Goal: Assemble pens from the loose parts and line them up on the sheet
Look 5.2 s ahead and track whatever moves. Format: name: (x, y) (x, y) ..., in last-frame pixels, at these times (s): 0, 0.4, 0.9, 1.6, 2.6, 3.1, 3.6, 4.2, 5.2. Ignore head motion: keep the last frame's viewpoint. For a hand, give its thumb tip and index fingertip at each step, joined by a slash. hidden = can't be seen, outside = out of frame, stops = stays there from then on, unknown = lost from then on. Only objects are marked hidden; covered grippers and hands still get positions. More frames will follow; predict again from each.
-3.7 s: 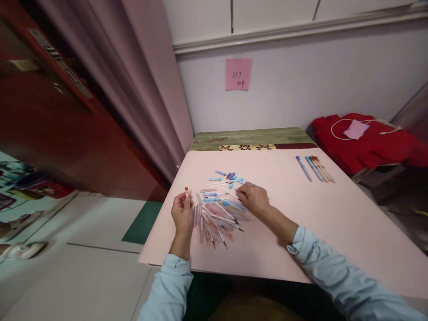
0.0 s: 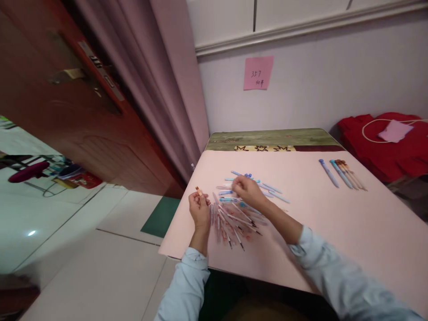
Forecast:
beige pen top with brown end: (199, 192) (199, 191) (252, 222) hidden (244, 216) (241, 214) (244, 214) (256, 216) (249, 217)
white ink refill: (229, 180) (263, 203) (263, 229) hidden (257, 231) (257, 231) (257, 232) hidden (258, 232)
left hand: (203, 194)/(200, 195) (205, 195)/(203, 195) (251, 222)/(253, 218) (260, 227)/(261, 225) (243, 215)/(243, 213) (247, 217)/(244, 215) (244, 216)/(243, 212) (253, 219)/(254, 217) (243, 216)/(244, 213)
right hand: (233, 186)/(231, 186) (271, 204)/(269, 204) (260, 226)/(257, 222) (268, 232)/(265, 230) (254, 190)/(252, 192) (253, 193)/(253, 195) (261, 188)/(255, 187) (266, 220)/(261, 218) (274, 221)/(265, 214)

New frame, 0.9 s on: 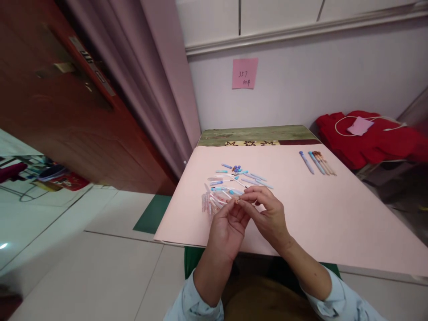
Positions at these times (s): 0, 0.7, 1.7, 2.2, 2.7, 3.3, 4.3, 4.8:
beige pen top with brown end: (236, 201) hidden (231, 198) (228, 196) (231, 196) (241, 197) (234, 199) (218, 195)
left hand: (236, 200)/(237, 197) (244, 206)/(245, 203) (230, 198)/(230, 196) (233, 198)/(231, 197) (231, 198)/(230, 195) (238, 200)/(239, 197) (230, 198)/(231, 195) (215, 196)/(217, 194)
right hand: (242, 201)/(240, 199) (250, 207)/(247, 206) (241, 180)/(240, 182) (240, 182)/(241, 184) (246, 175)/(241, 174) (248, 197)/(244, 196) (254, 198)/(247, 192) (256, 190)/(253, 189)

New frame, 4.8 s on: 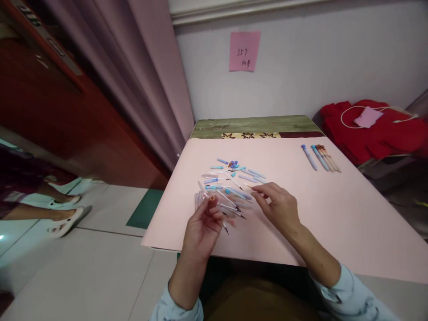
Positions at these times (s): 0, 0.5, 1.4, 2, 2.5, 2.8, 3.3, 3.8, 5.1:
beige pen top with brown end: (212, 199) (204, 195) (210, 198) (204, 198) (200, 196) (192, 190) (198, 191) (200, 193) (187, 198)
left hand: (209, 200)/(211, 197) (201, 196)/(202, 195) (206, 198)/(208, 197) (199, 199)/(201, 199) (196, 198)/(198, 197) (188, 192)/(189, 190) (197, 191)/(197, 191) (199, 193)/(199, 191) (185, 198)/(186, 196)
right hand: (255, 192)/(253, 191) (235, 183)/(232, 186) (247, 180)/(245, 182) (232, 184)/(230, 185) (240, 186)/(241, 192) (237, 192)/(238, 194) (246, 183)/(246, 187) (235, 192)/(232, 192) (252, 176)/(250, 177)

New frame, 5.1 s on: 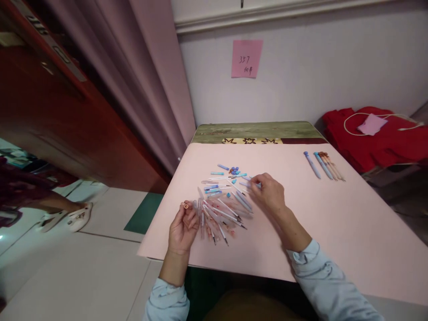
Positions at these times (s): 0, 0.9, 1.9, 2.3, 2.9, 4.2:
beige pen top with brown end: (187, 206) (187, 207) (222, 215) (229, 223) (234, 227) (241, 226)
left hand: (184, 206)/(185, 204) (184, 206)/(186, 204) (219, 213)/(219, 214) (227, 221)/(228, 223) (232, 226)/(233, 226) (238, 225)/(239, 226)
right hand: (253, 184)/(251, 185) (250, 191)/(246, 194) (250, 211)/(246, 202) (241, 236)/(239, 233) (245, 234)/(240, 233) (245, 232)/(245, 226)

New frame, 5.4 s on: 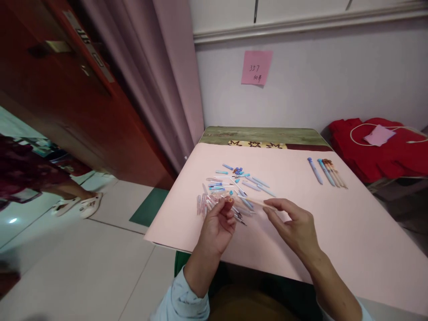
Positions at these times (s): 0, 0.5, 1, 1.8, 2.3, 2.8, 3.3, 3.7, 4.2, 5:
beige pen top with brown end: (229, 201) (223, 205) (224, 208) (225, 204) (220, 200) (223, 203) (227, 193) (233, 183) (248, 175) (245, 182)
beige pen barrel: (257, 204) (246, 213) (247, 216) (246, 218) (246, 217) (250, 221) (242, 208) (251, 199) (268, 196) (260, 194)
left hand: (226, 199)/(227, 198) (229, 204)/(227, 203) (233, 208)/(229, 207) (235, 205)/(234, 205) (229, 203)/(230, 203) (234, 207)/(236, 206) (235, 194)/(238, 198) (247, 187)/(245, 193) (260, 180)/(263, 187) (256, 184)/(256, 189)
right hand: (269, 208)/(266, 204) (264, 218)/(259, 212) (263, 220)/(262, 216) (258, 221)/(259, 226) (252, 226)/(257, 216) (252, 226)/(256, 217) (240, 210)/(243, 210) (250, 199)/(252, 200) (262, 188)/(257, 199) (256, 195)/(252, 198)

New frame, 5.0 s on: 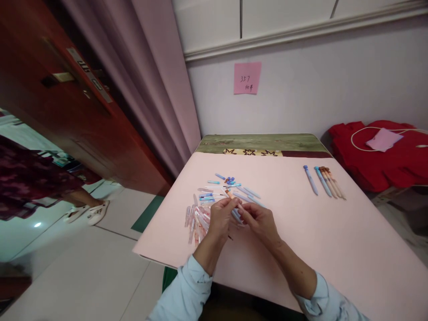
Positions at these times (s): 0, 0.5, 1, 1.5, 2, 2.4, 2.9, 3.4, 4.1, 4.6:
beige pen top with brown end: (230, 195) (231, 194) (229, 196) (229, 201) (228, 205) (247, 188) (249, 183) (236, 191) (232, 198) (234, 199)
beige pen barrel: (241, 210) (241, 208) (239, 210) (240, 210) (237, 215) (252, 202) (254, 197) (243, 202) (241, 208) (242, 209)
small brown pen topper: (226, 181) (226, 181) (226, 181) (226, 181) (226, 181) (226, 181) (228, 179) (230, 183) (227, 190) (229, 193)
left hand: (239, 198)/(241, 203) (240, 200)/(242, 204) (241, 200)/(244, 203) (227, 194)/(228, 195) (229, 198)/(229, 199) (220, 179)/(223, 176) (227, 182)/(231, 181) (228, 183)/(228, 179) (224, 188)/(224, 185) (228, 189)/(228, 186)
right hand: (239, 210)/(237, 212) (240, 210)/(239, 212) (240, 210)/(238, 215) (240, 212)/(239, 213) (235, 216)/(237, 218) (249, 199)/(248, 202) (251, 195)/(250, 199) (244, 203)/(243, 207) (242, 208)/(243, 213) (241, 210)/(240, 214)

